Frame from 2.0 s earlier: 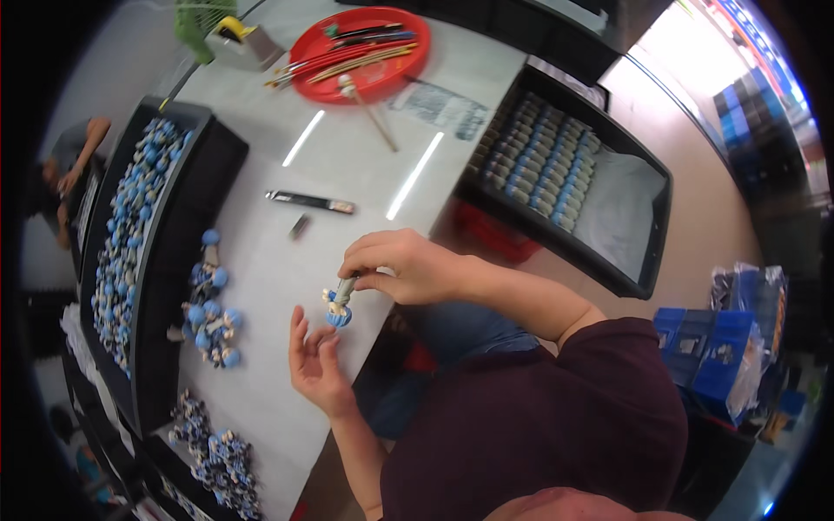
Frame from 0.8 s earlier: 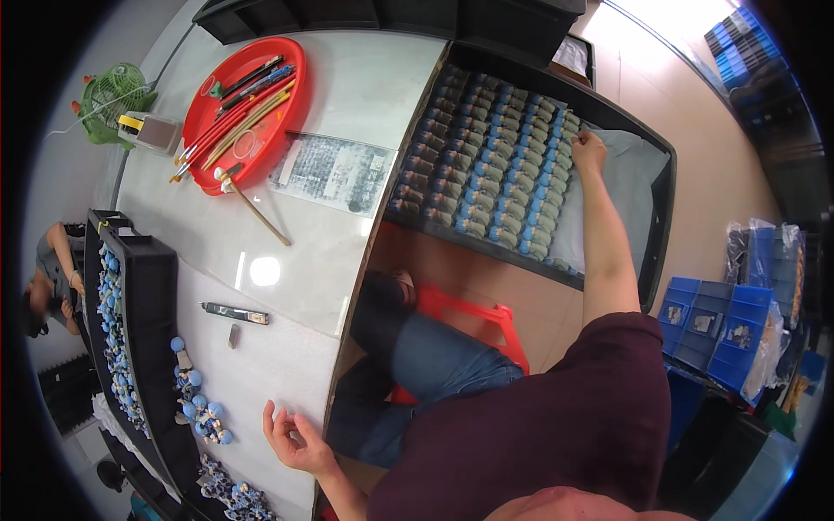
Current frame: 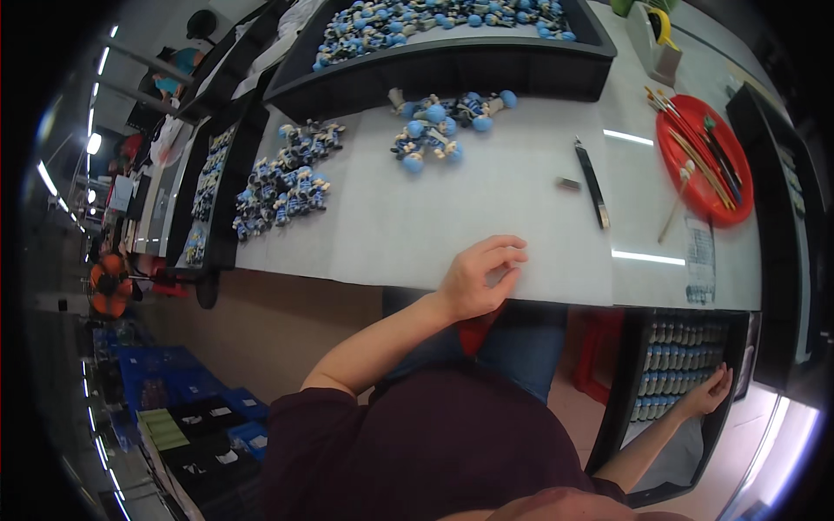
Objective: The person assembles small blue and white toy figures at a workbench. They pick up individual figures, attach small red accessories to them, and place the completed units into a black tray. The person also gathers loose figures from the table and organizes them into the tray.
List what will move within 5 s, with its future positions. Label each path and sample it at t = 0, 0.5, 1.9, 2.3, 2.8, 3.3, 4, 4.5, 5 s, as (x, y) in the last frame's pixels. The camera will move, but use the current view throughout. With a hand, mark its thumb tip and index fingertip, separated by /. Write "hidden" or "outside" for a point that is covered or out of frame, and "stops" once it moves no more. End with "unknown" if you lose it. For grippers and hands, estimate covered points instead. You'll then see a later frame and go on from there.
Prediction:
blue-haired toy figure: (408, 154) (419, 149) (453, 220) stops
left hand: (513, 272)/(522, 260) (428, 165)/(413, 157) (441, 207)/(456, 192) (441, 206)/(460, 192) (439, 205)/(456, 191) (439, 203)/(454, 188) (438, 202)/(453, 190) (457, 230)/(456, 191) (458, 228)/(456, 193)
right hand: (722, 370)/(730, 367) (502, 263)/(496, 247) (456, 253)/(468, 225) (454, 256)/(469, 229) (452, 255)/(467, 226) (453, 253)/(466, 225) (461, 247)/(474, 222) (461, 251)/(475, 222) unknown

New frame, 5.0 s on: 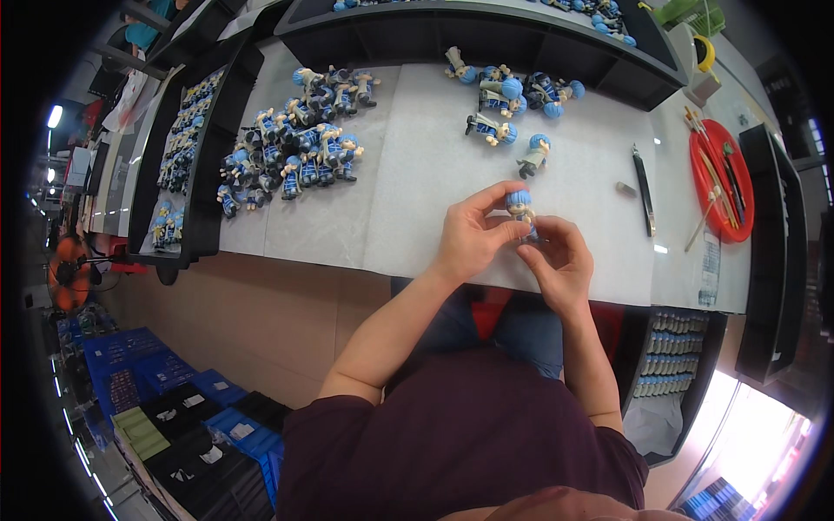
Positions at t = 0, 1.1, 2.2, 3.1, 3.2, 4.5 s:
blue-haired toy figure: (523, 214) (527, 218) (519, 221) (652, 403) (645, 406) (612, 408)
left hand: (525, 225)/(522, 185) (508, 196)/(518, 182) (505, 213)/(502, 186) (452, 182)/(457, 161) stops

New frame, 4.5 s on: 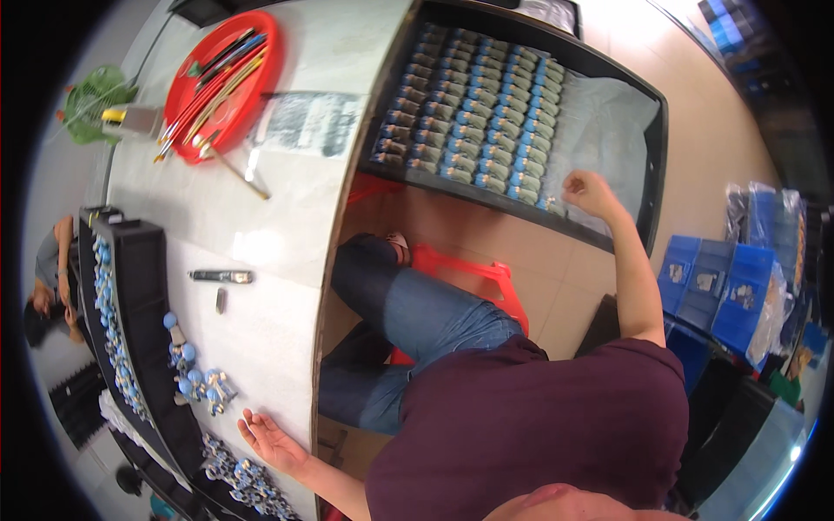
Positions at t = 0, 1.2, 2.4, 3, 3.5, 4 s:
blue-haired toy figure: (225, 387) (244, 399) (257, 405) (228, 458) (235, 477) hidden
left hand: (252, 427)/(241, 416) (251, 417)/(241, 398) (249, 422)/(240, 403) (232, 459)/(219, 467) (237, 475)/(229, 481) (238, 485)/(227, 494)
right hand: (566, 197)/(568, 187) (234, 406)/(225, 385) (268, 405)/(264, 400) (268, 403)/(263, 397) (273, 411)/(263, 404) (229, 394)/(203, 395)

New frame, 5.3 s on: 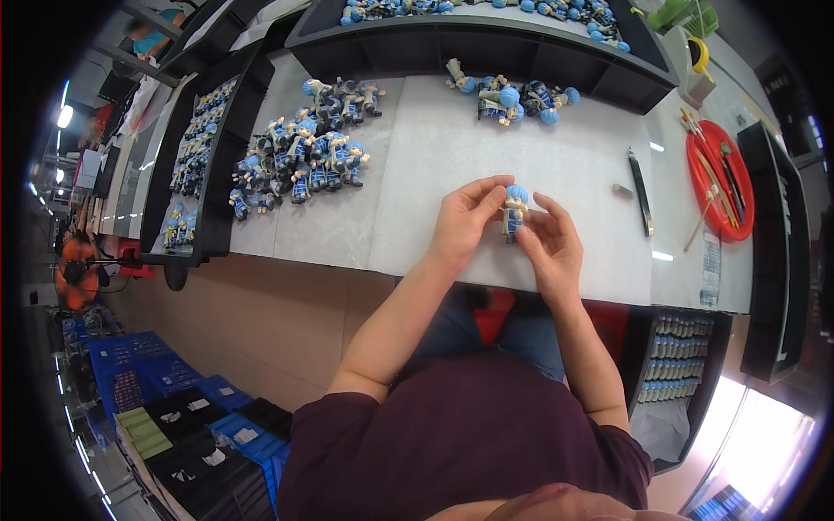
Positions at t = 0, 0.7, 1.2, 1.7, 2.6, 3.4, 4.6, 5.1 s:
blue-haired toy figure: (515, 211) (515, 201) (256, 138) (248, 154) hidden hidden hidden hidden
blue-haired toy figure: (499, 96) (499, 96) (499, 96) (499, 96) (516, 194) (510, 204) (358, 163) (361, 173)
blue-haired toy figure: (499, 112) (499, 112) (499, 112) (499, 112) (499, 112) (499, 112) (499, 112) (521, 135)
left hand: (501, 189)/(511, 180) (524, 216)/(521, 177) (261, 127)/(246, 127) (255, 141)/(243, 141) (525, 215)/(521, 168) (496, 183)/(509, 174) (376, 176)/(367, 151) (418, 177)/(413, 157)
right hand: (520, 230)/(535, 195) (539, 225)/(539, 197) (549, 218)/(533, 202) (500, 197)/(500, 166) (551, 196)/(549, 179) (533, 226)/(525, 212) (503, 136)/(499, 105) (522, 141)/(528, 111)

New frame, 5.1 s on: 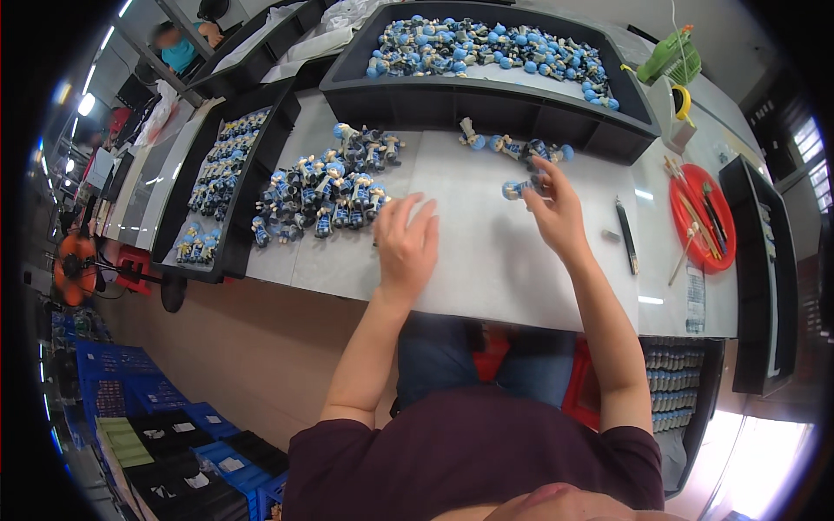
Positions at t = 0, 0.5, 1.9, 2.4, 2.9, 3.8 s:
blue-haired toy figure: (524, 188) (524, 245) (525, 248) (525, 248) (517, 251) (516, 252)
left hand: (434, 222)/(432, 203) (511, 233)/(518, 218) (508, 234)/(517, 222) (503, 229)/(516, 220) (502, 225)/(517, 221) (515, 239)/(521, 223)
right hand: (525, 193)/(530, 167) (537, 261)/(535, 247) (535, 267)/(539, 249) (526, 274)/(546, 247) (532, 268)/(527, 259) (523, 272)/(523, 265)

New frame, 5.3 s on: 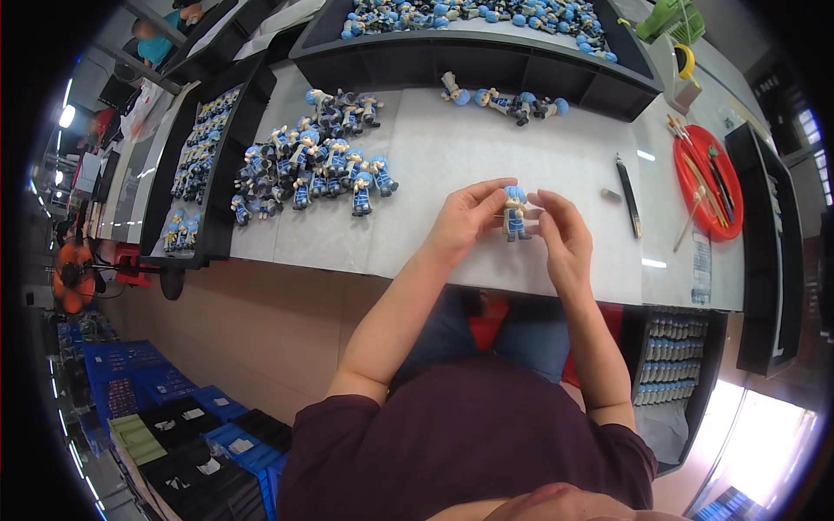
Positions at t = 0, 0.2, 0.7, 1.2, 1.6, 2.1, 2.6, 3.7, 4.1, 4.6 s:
blue-haired toy figure: (516, 214) (514, 213) (515, 215) (441, 164) (423, 168) (401, 173) stops
blue-haired toy figure: (524, 108) (524, 108) (524, 108) (524, 108) (524, 106) (515, 185) (514, 202) stops
left hand: (502, 191)/(516, 184) (499, 191)/(515, 184) (496, 191)/(515, 186) (445, 170)/(441, 144) (412, 166)/(397, 147) (495, 172)/(505, 160) (497, 187)/(511, 177) stops
right hand: (540, 214)/(539, 193) (529, 227)/(528, 209) (518, 240)/(534, 213) (539, 195)/(550, 168) (516, 127)/(520, 107) (528, 208)/(530, 193) (524, 226)/(526, 213) (535, 222)/(532, 209) (527, 229)/(534, 211) (525, 228)/(533, 207)

